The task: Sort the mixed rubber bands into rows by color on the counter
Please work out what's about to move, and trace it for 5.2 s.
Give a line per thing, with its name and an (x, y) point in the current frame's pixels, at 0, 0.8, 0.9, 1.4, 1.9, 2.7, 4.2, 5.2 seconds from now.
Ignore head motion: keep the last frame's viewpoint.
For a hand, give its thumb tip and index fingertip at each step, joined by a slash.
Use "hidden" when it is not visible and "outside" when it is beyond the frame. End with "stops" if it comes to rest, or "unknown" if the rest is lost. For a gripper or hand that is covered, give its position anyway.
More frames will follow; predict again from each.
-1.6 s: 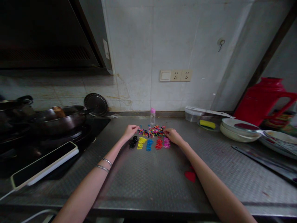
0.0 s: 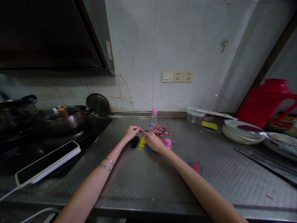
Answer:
blue rubber band: hidden (141, 129) (143, 131) (149, 141) (148, 142) hidden hidden hidden
left hand: (141, 128)/(141, 132) (141, 129)/(142, 131) (143, 132)/(144, 133) (146, 144)/(148, 144) (145, 143)/(147, 145) (140, 134)/(142, 134) (151, 132)/(152, 132) (149, 134)/(150, 135)
right hand: (147, 138)/(142, 135) (165, 137)/(161, 135) (164, 137)/(160, 135) (166, 136)/(161, 135) (166, 138)/(162, 136) (160, 137)/(156, 137) (156, 131)/(153, 131) (153, 133)/(151, 133)

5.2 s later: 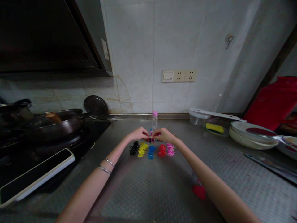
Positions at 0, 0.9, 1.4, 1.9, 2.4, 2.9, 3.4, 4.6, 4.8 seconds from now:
yellow rubber band: (150, 137) (142, 144) hidden hidden hidden hidden hidden hidden hidden
blue rubber band: hidden hidden hidden hidden (162, 133) (152, 143) hidden hidden hidden
left hand: (149, 139)/(150, 139) (141, 145)/(143, 145) (143, 139)/(143, 140) (141, 135)/(142, 137) (137, 136)/(138, 137) (142, 140)/(141, 139) (140, 138)/(141, 139) (150, 135)/(151, 136) (150, 136)/(151, 136)
right hand: (153, 138)/(152, 138) (175, 144)/(174, 143) (174, 139)/(171, 140) (171, 140)/(167, 141) (164, 138)/(163, 140) (157, 145)/(153, 146) (159, 140)/(157, 142) (153, 136)/(150, 134) (153, 136)/(151, 135)

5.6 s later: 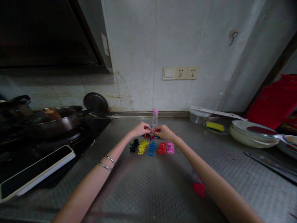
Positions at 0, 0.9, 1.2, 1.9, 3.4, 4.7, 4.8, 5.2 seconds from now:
pink rubber band: (152, 130) (172, 141) (173, 141) hidden hidden hidden hidden hidden
left hand: (152, 132)/(153, 132) (153, 133)/(153, 134) (162, 139)/(162, 141) (162, 137)/(164, 138) (146, 136)/(147, 136) (153, 137)/(155, 139) (154, 134)/(154, 135) (154, 128)/(155, 129)
right hand: (153, 133)/(152, 134) (174, 142)/(173, 142) (176, 143)/(174, 143) (180, 136)/(177, 136) (167, 138)/(163, 136) (170, 138)/(165, 136) (170, 138)/(166, 135) (172, 136)/(168, 134)

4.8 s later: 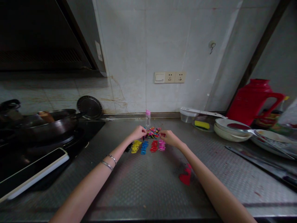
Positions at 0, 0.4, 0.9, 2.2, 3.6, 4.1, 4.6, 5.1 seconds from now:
red rubber band: hidden (147, 128) (156, 145) (156, 146) hidden hidden hidden hidden
left hand: (146, 134)/(147, 135) (147, 128)/(147, 130) (155, 145)/(157, 146) (157, 146)/(158, 147) (152, 140)/(153, 142) (143, 135)/(145, 136) (129, 133)/(130, 133) (128, 135)/(130, 134)
right hand: (161, 137)/(158, 135) (164, 135)/(160, 134) (168, 136)/(165, 134) (163, 135)/(162, 134) (163, 135)/(162, 135) (167, 138)/(165, 139) (168, 133)/(164, 132) (165, 133)/(161, 132)

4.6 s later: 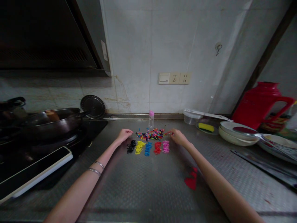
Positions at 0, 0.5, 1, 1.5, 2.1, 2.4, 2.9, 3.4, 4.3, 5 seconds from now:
yellow rubber band: hidden hidden hidden hidden hidden (138, 130) (142, 138) (140, 142) hidden hidden
left hand: (132, 133)/(133, 133) (131, 135)/(133, 135) (131, 135)/(133, 135) (133, 133)/(134, 133) (139, 133)/(139, 133) (138, 130)/(138, 130) (142, 137)/(143, 138) (141, 141)/(141, 142) (138, 139)/(139, 139) (138, 139)/(139, 140)
right hand: (172, 135)/(167, 134) (168, 134)/(165, 133) (164, 135)/(160, 134) (161, 139)/(156, 139) (161, 136)/(157, 136) (161, 136)/(158, 136) (162, 138)/(157, 138) stops

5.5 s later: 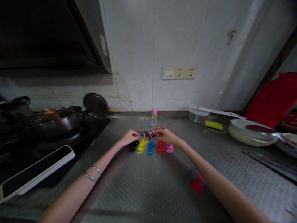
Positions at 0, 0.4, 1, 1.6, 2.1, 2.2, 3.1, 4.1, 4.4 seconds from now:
left hand: (140, 137)/(141, 138) (139, 133)/(140, 132) (140, 133)/(142, 131) (139, 134)/(143, 132) (139, 135)/(142, 134) (140, 134)/(141, 134) (150, 139)/(151, 140) (148, 134)/(149, 135) (142, 131)/(144, 132)
right hand: (159, 137)/(154, 136) (157, 140)/(151, 139) (159, 135)/(153, 135) (159, 135)/(154, 134) (160, 135)/(155, 134) (160, 135)/(155, 134) (165, 135)/(162, 134) stops

